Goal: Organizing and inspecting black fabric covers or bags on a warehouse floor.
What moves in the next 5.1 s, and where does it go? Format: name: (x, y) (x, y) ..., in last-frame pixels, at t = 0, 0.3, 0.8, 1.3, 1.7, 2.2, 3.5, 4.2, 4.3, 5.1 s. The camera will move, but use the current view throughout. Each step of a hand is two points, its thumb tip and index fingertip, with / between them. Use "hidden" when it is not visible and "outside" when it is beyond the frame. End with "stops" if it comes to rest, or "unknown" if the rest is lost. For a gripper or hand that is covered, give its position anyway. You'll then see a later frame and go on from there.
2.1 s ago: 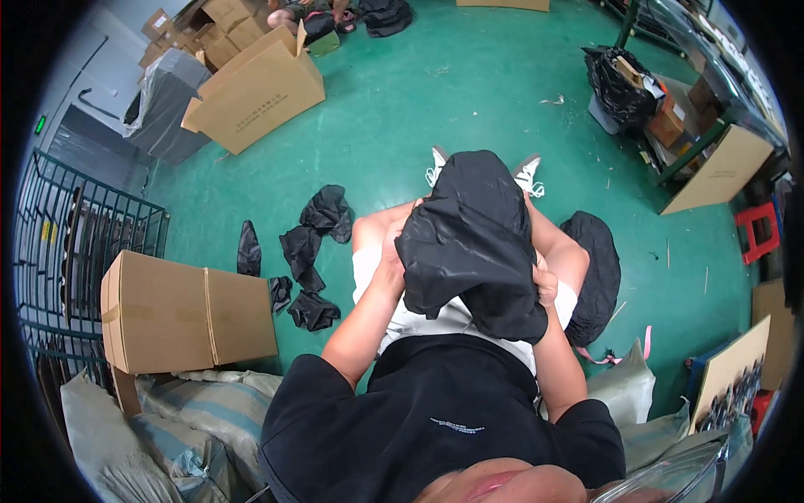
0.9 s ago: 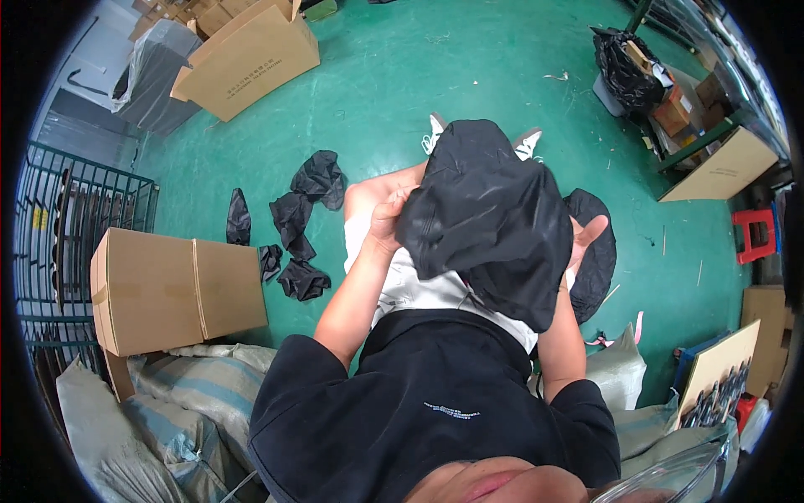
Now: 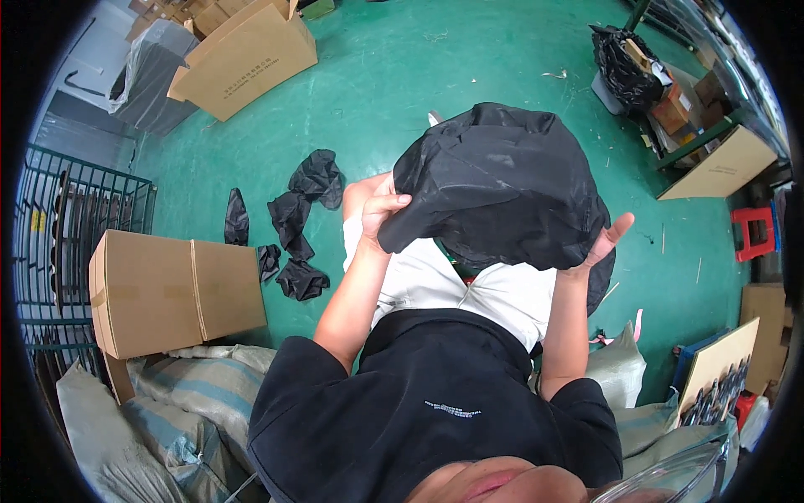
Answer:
black fabric cover: (496, 186) (500, 187) (489, 206) (474, 207) (485, 211) (475, 238) (485, 130) (480, 76) (481, 83) (477, 184)
left hand: (406, 198)/(425, 162) (407, 214)/(422, 168) (384, 204)/(421, 186) (363, 191)/(381, 211) (390, 188)/(432, 180) (422, 226)/(446, 207) (430, 87)/(447, 95) (435, 50)/(444, 55) (437, 61)/(446, 65) (439, 198)/(437, 204)
right hand: (627, 218)/(582, 181) (617, 238)/(598, 199) (594, 244)/(577, 207) (596, 237)/(556, 205) (591, 227)/(564, 201) (564, 207)/(527, 186) (547, 112)/(531, 109) (525, 71)/(515, 68) (524, 81)/(514, 78) (519, 206)/(520, 215)

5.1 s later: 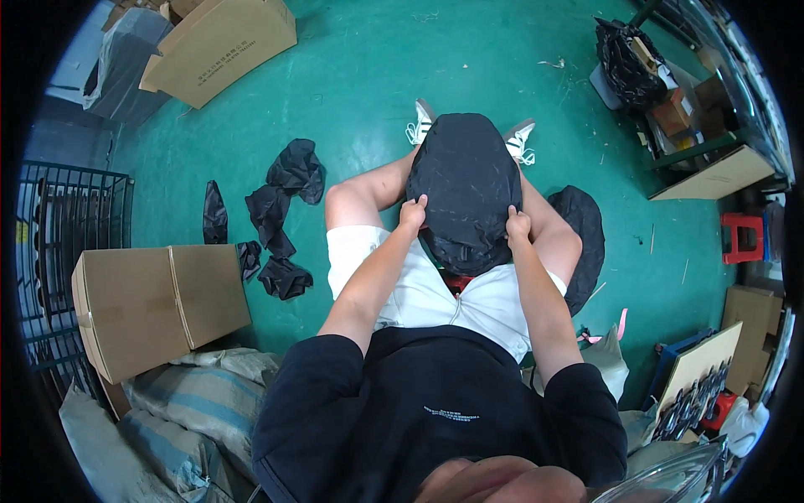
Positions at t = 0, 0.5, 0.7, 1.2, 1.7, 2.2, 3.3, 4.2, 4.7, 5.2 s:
black fabric cover: (465, 180) (463, 185) (465, 189) (467, 194) (463, 196) (468, 197) (457, 198) (465, 192) (461, 181) (461, 181)
left hand: (423, 195)/(421, 199) (418, 200)/(410, 204) (419, 204)/(413, 209) (423, 214)/(425, 227) (423, 217)/(426, 232) (422, 221)/(422, 232) (462, 181)/(443, 152) (449, 278)/(460, 228) (441, 265)/(457, 223) (444, 253)/(460, 216)
right hand: (509, 204)/(508, 212) (505, 209)/(507, 218) (507, 212)/(507, 219) (508, 217)/(506, 225) (506, 222)/(503, 234) (508, 227)/(511, 235) (504, 229)/(502, 238) (478, 224)/(513, 214) (478, 226)/(504, 226) (480, 215)/(507, 214)

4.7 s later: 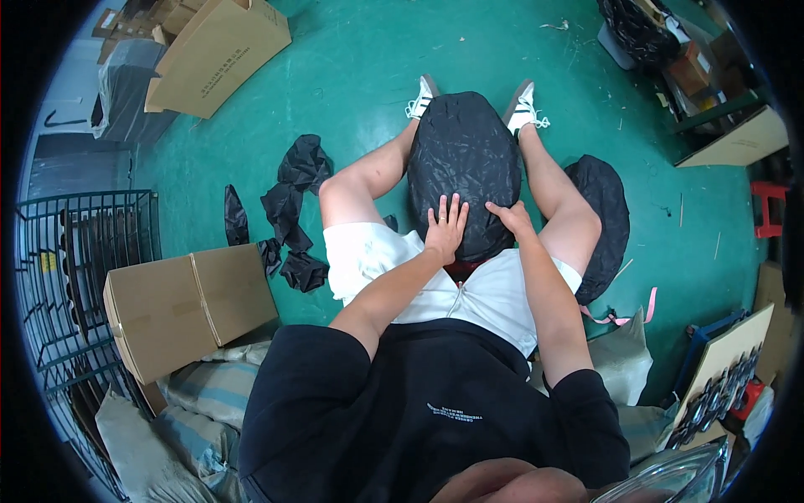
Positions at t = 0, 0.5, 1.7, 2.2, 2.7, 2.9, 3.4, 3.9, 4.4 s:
black fabric cover: hidden hidden (372, 256) (372, 256) (382, 249) (386, 248) (294, 179) (389, 56) (440, 52)
left hand: (451, 249)/(464, 205) (454, 237)/(467, 197) (460, 241)/(457, 223) (354, 254)/(349, 255) (393, 282)/(381, 272) (384, 270)/(380, 270) (261, 173)/(267, 164) (355, 48)/(361, 58) (440, 79)/(439, 80)
right hand: (487, 206)/(518, 204) (490, 194)/(520, 191) (469, 231)/(471, 222) (437, 240)/(441, 234) (457, 259)/(457, 246) (459, 261)/(459, 247) (432, 242)/(433, 233) (433, 67)/(402, 87) (460, 76)/(458, 68)

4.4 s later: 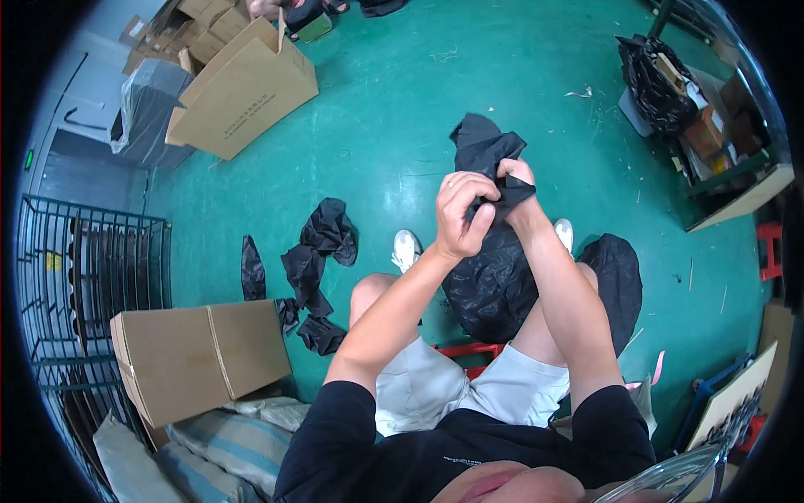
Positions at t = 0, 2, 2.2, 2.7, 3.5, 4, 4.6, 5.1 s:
black fabric cover: (487, 157) (468, 187) (468, 200) (481, 199) (488, 181) (455, 156) (454, 162) (478, 169)
left hand: (492, 199)/(487, 193) (467, 166)/(462, 151) (469, 169)/(465, 154) (461, 160)/(459, 139) (453, 142)/(455, 126) (465, 139)/(434, 129) (418, 139)/(454, 129) (467, 141)/(479, 142)
right hand: (497, 173)/(496, 164) (474, 182)/(471, 170) (498, 167)/(490, 160) (524, 174)/(516, 165) (537, 160)/(543, 148) (485, 181)/(492, 181) (471, 199)/(479, 198) (466, 209)/(480, 208)

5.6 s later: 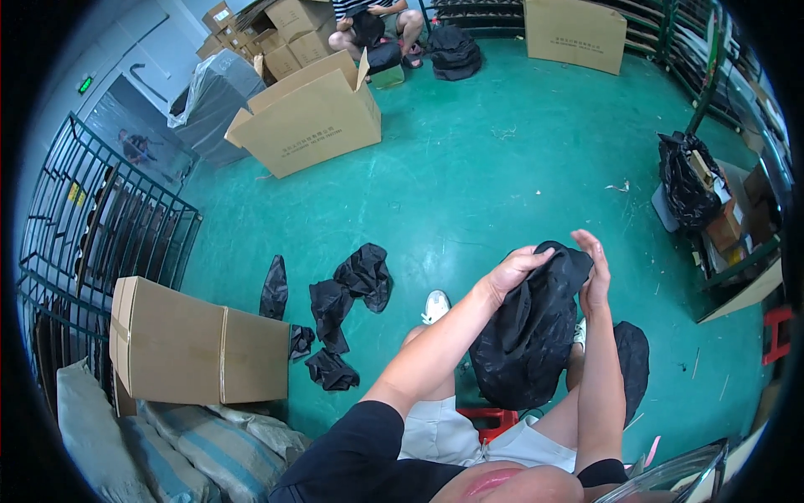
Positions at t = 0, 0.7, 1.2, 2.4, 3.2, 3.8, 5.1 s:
black fabric cover: (550, 289) (545, 289) (558, 286) (557, 285) (556, 275) (552, 265) (563, 253)
left hand: (547, 249)/(564, 256) (539, 255)/(555, 249) (537, 249)/(545, 248) (516, 224)/(539, 212) (523, 221)/(542, 227) (490, 208)/(526, 201) (530, 230)/(537, 218)
right hand: (604, 242)/(581, 235) (582, 275)/(566, 255) (605, 248)/(582, 244) (639, 283)/(606, 261) (612, 273)/(585, 263) (618, 261)/(597, 250) (624, 254)/(603, 242)

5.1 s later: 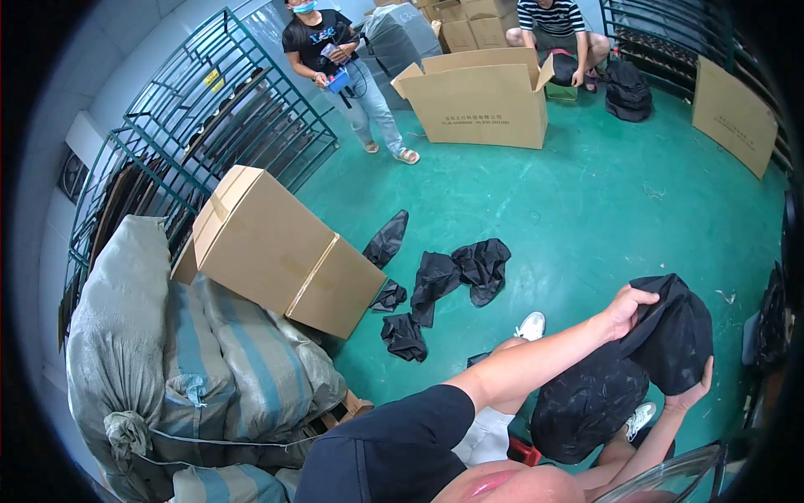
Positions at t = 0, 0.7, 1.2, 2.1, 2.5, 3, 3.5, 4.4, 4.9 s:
black fabric cover: (670, 332) (666, 342) (664, 320) (661, 325) (654, 333) (650, 334) (659, 326) (614, 335) (596, 378)
left hand: (657, 297)/(666, 289) (644, 274)/(656, 286) (650, 285)/(656, 279) (643, 272)/(655, 282) (641, 275)/(647, 284) (630, 271)/(641, 285) (645, 276)/(649, 282) (597, 336)/(596, 342) (556, 381)/(548, 391)
right hand: (711, 360)/(701, 339) (710, 364)/(702, 344) (700, 354)/(694, 332) (695, 345)/(692, 332) (697, 340)/(690, 328) (698, 339)/(692, 333) (702, 338)/(694, 329) (646, 384)/(640, 383) (612, 417)/(604, 424)

